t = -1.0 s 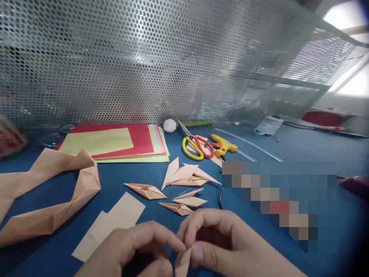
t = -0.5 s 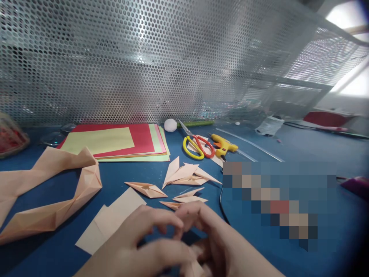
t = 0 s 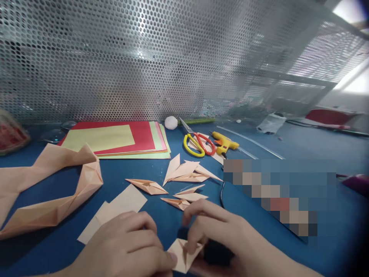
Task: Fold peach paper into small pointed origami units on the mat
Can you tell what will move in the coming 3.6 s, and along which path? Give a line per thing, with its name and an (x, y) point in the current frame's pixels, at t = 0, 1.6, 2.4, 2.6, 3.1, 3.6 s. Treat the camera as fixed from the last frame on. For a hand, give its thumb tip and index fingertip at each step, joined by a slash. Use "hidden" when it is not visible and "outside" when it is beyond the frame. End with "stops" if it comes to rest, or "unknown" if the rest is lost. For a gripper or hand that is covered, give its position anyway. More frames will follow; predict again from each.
peach pointed origami unit: (184, 255) (175, 255) stops
right hand: (189, 261)/(193, 264) (182, 259)/(181, 273) (182, 256)/(181, 264) (188, 258)/(177, 253) (193, 256)/(174, 266) (187, 256)/(172, 258)

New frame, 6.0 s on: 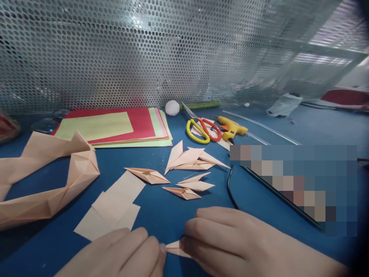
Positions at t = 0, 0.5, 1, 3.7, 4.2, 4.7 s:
peach pointed origami unit: (180, 248) (182, 248) (186, 249) hidden (185, 250) (195, 192)
right hand: (193, 240)/(198, 265) (195, 246)/(187, 266) (199, 273)/(198, 266) unknown

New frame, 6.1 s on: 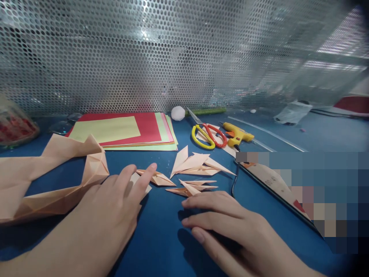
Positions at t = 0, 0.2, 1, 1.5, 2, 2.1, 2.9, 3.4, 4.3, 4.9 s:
peach paper square: (137, 184) (137, 185) (144, 195) (167, 237) (167, 252) (167, 248) (173, 239) (173, 247) (175, 248) (175, 252)
left hand: (153, 198)/(157, 166) (139, 197)/(153, 166) (131, 201)/(159, 174) (150, 233)/(182, 194) (161, 260)/(174, 237) (178, 252)/(175, 230) (185, 235)/(172, 240) (180, 237)/(167, 244) (182, 235)/(173, 248) (187, 248)/(174, 247)
right hand: (198, 227)/(182, 232) (197, 228)/(179, 233) (195, 232)/(180, 240) (196, 239)/(183, 212) (189, 245)/(178, 255) (191, 240)/(181, 250) (179, 229)/(179, 231) (179, 231)/(177, 235) (179, 232)/(186, 248) (177, 230)/(186, 245)

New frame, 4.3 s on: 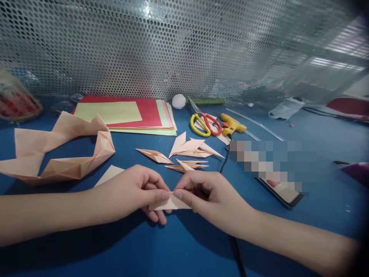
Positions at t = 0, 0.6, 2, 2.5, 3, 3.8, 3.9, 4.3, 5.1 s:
peach paper square: (171, 202) (171, 203) (175, 204) (176, 204) (180, 193) (179, 190) (179, 190) (180, 194) (180, 183)
left hand: (176, 195)/(169, 203) (180, 201)/(170, 202) (184, 201)/(167, 199) (176, 195)/(164, 199) (178, 193)/(168, 189) (176, 196)/(174, 180) (175, 197)/(173, 181) (181, 194)/(172, 193) (183, 191)/(162, 192)
right hand: (175, 193)/(179, 203) (173, 191)/(179, 202) (175, 196)/(183, 204) (174, 192)/(185, 201) (176, 179)/(180, 187) (173, 193)/(176, 185) (175, 189)/(176, 185) (182, 190)/(179, 186) (185, 188)/(183, 199)

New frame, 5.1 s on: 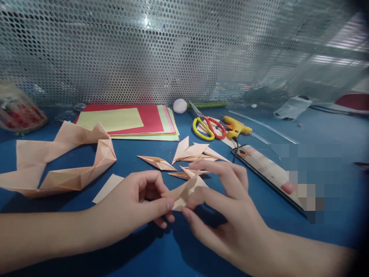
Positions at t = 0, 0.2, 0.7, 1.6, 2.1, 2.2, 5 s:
peach paper square: (186, 193) (186, 192) (190, 203) (201, 239) (202, 236) (202, 236) (198, 226)
left hand: (189, 203)/(166, 203) (191, 207)/(166, 206) (185, 213)/(179, 205) (175, 231)/(186, 229) (178, 242)/(189, 233) (176, 243)/(190, 235) unknown
right hand: (191, 199)/(190, 211) (193, 198)/(191, 209) (188, 208)/(201, 201) (185, 212)/(182, 205) (196, 208)/(194, 217) (196, 209)/(194, 217) (193, 212)/(198, 214)

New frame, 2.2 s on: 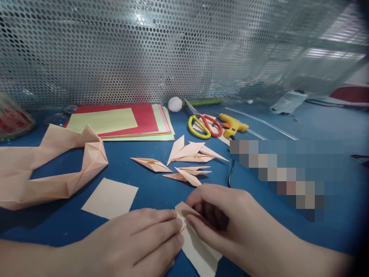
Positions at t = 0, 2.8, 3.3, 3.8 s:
peach paper square: (198, 243) (194, 232) stops

